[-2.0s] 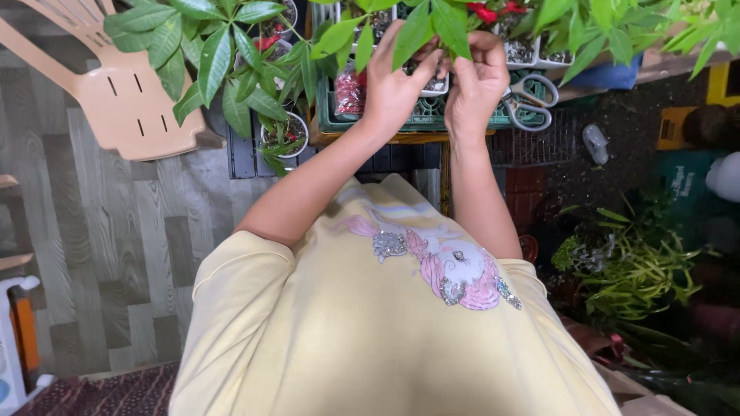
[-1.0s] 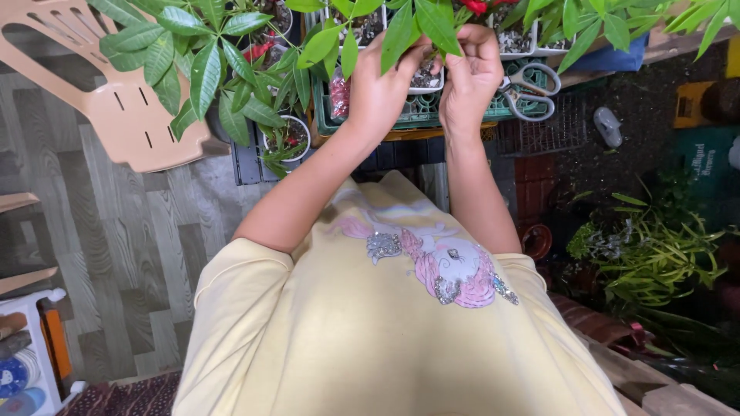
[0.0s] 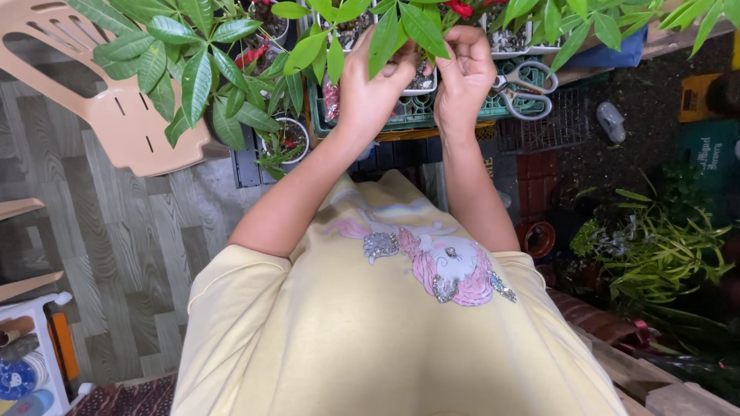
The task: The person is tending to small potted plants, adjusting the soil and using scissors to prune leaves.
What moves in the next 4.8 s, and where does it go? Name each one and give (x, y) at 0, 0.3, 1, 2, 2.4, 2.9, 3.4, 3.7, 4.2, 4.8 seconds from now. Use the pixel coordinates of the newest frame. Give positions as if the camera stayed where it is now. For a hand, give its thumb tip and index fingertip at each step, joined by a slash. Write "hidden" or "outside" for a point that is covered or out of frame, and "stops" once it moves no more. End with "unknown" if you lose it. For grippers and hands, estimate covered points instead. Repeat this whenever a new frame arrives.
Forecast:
left hand: (409, 54)/(409, 37) (410, 54)/(410, 40) (414, 52)/(416, 39) (413, 49)/(412, 34) (417, 52)/(417, 47) (417, 50)/(417, 46) (410, 53)/(412, 53) (409, 42)/(412, 28) (406, 51)/(400, 34) (412, 46)/(408, 30)

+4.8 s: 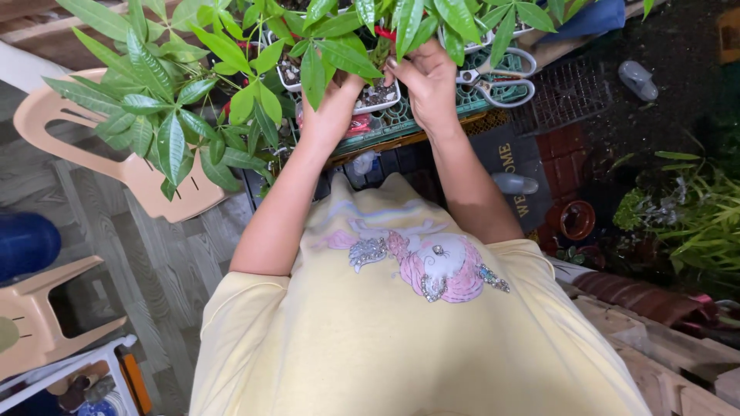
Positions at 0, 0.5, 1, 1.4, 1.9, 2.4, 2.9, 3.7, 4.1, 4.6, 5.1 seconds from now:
grey-handled metal scissors: (472, 76) (472, 76) (472, 76) (472, 76) (472, 76) (472, 76) (472, 76) (472, 76) (488, 78) (494, 81) (436, 125)
left hand: (364, 67)/(358, 54) (358, 67)/(356, 53) (359, 62)/(358, 53) (350, 66)/(353, 44) (344, 68)/(348, 51) (364, 70)/(364, 54) (362, 77)/(355, 61) (361, 80)/(360, 76) (356, 77)/(358, 66) (364, 81)/(363, 76) (363, 78)/(361, 67)
right hand: (392, 61)/(392, 47) (391, 56)/(389, 36) (386, 57)/(386, 45) (383, 57)/(384, 49) (392, 59)/(388, 46) (398, 62)/(397, 46) (405, 64)/(401, 44) (400, 54)/(393, 51) (523, 79)/(521, 73) (531, 94)/(531, 71) (452, 131)/(448, 156)

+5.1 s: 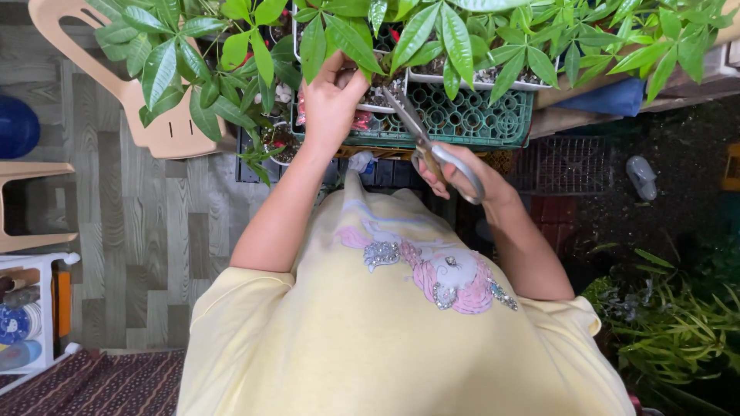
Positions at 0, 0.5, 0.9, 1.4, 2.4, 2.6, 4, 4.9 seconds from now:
grey-handled metal scissors: (423, 139) (408, 128) (404, 125) (408, 138) (416, 130) (407, 124) (452, 119) (480, 96)
money tree seedling in a square white pot: (383, 92) (378, 94) (378, 93) (377, 95) (395, 81) (393, 77) (390, 69) (389, 77)
left hand: (365, 69)/(368, 58) (363, 73)/(364, 65) (362, 76)/(362, 67) (350, 73)/(349, 64) (394, 70)/(396, 34) (402, 61)/(400, 17) (400, 58)/(391, 27) (382, 61)/(390, 36)
right hand: (435, 148)/(424, 170) (427, 145)/(408, 157) (422, 148)/(408, 162) (412, 158)/(421, 163) (393, 149)/(405, 154) (385, 136)/(391, 143) (439, 132)/(461, 134) (502, 116)/(507, 89)

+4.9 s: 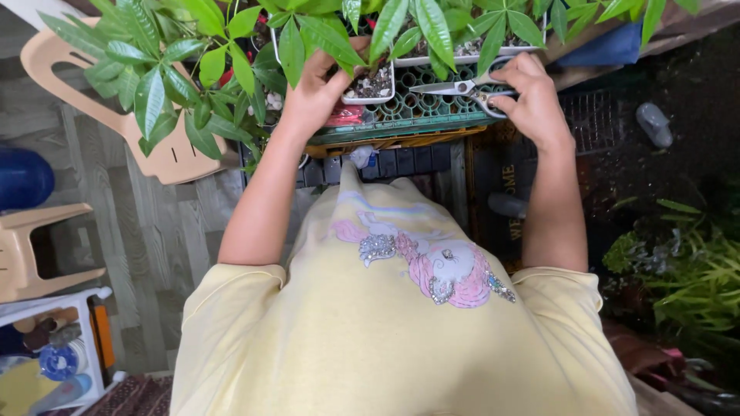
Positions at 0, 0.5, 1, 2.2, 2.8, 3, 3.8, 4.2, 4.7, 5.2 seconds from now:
grey-handled metal scissors: (466, 88) (456, 94) (447, 102) stops
money tree seedling in a square white pot: (369, 83) (374, 80) (367, 82) (365, 84) (364, 83) (363, 83) (362, 71) (365, 52) (360, 43) (354, 46)
clear packet of red twist ties: (345, 116) (345, 116) (345, 116) (345, 116) (345, 116) (345, 116) (345, 116) (345, 116) (345, 116) (319, 112)
left hand: (359, 70)/(364, 43) (362, 59)/(369, 39) (358, 58)/(355, 44) (360, 67)/(353, 46) (360, 65)/(349, 38) (359, 64)/(349, 40) (352, 108)/(347, 97) (352, 88)/(351, 70) (347, 74)/(344, 56) (330, 116)/(327, 104)
right hand: (492, 104)/(493, 76) (483, 103)/(485, 74) (388, 58)/(385, 50) (382, 55)/(384, 42) (386, 51)/(387, 40) (385, 51)/(390, 37) (376, 38)/(369, 23) (368, 23)/(361, 8) (368, 13)/outside (365, 108)/(359, 103)

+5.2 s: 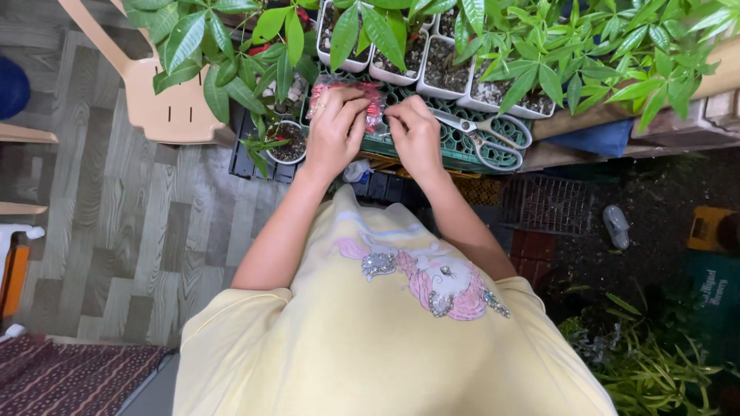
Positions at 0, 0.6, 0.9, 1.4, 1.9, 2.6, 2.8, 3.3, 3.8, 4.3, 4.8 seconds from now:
grey-handled metal scissors: (469, 128) (469, 128) (469, 128) (469, 128) (469, 128) (469, 128) (469, 128) (506, 115) (646, 138) outside outside
clear packet of red twist ties: (351, 106) (346, 102) (359, 105) (363, 103) (357, 103) (357, 101) (353, 110) (370, 79) stops
left hand: (363, 113)/(364, 101) (374, 114)/(372, 97) (375, 103)/(371, 98) (377, 102)/(376, 97) (378, 101)/(377, 97) (385, 102)/(384, 95) (383, 111)/(386, 101) (504, 62)/(545, 27) (544, 8)/outside (519, 15)/(530, 3) (515, 20)/(531, 1)
right hand: (393, 116)/(390, 111) (381, 104)/(384, 102) (392, 104)/(393, 102) (395, 103)/(395, 99) (397, 102)/(396, 98) (424, 98)/(419, 96) (394, 113)/(390, 109) (497, 149)/(498, 128) (576, 197)/(585, 171) (663, 123)/(713, 99) (678, 95)/(736, 56)

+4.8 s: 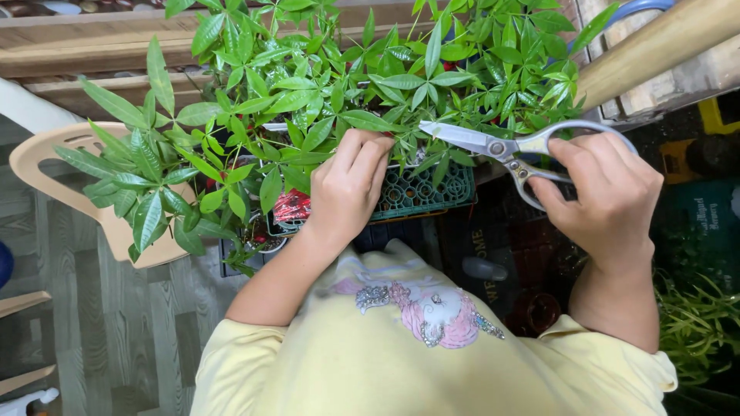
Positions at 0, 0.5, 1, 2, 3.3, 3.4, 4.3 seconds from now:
grey-handled metal scissors: (499, 149) (495, 158) (513, 167) (499, 156) (486, 180) (498, 186) (389, 206)
left hand: (384, 152)/(388, 143) (404, 143)/(410, 119) (395, 143)/(394, 134) (393, 140)/(389, 142) (388, 276)/(388, 272) (395, 277)/(395, 270) (286, 231)/(284, 229)
right hand: (534, 170)/(555, 144) (531, 177)/(548, 150) (540, 191)/(558, 165) (529, 183)/(552, 150) (519, 199)/(534, 182) (537, 202)/(553, 187) (410, 218)/(405, 202)

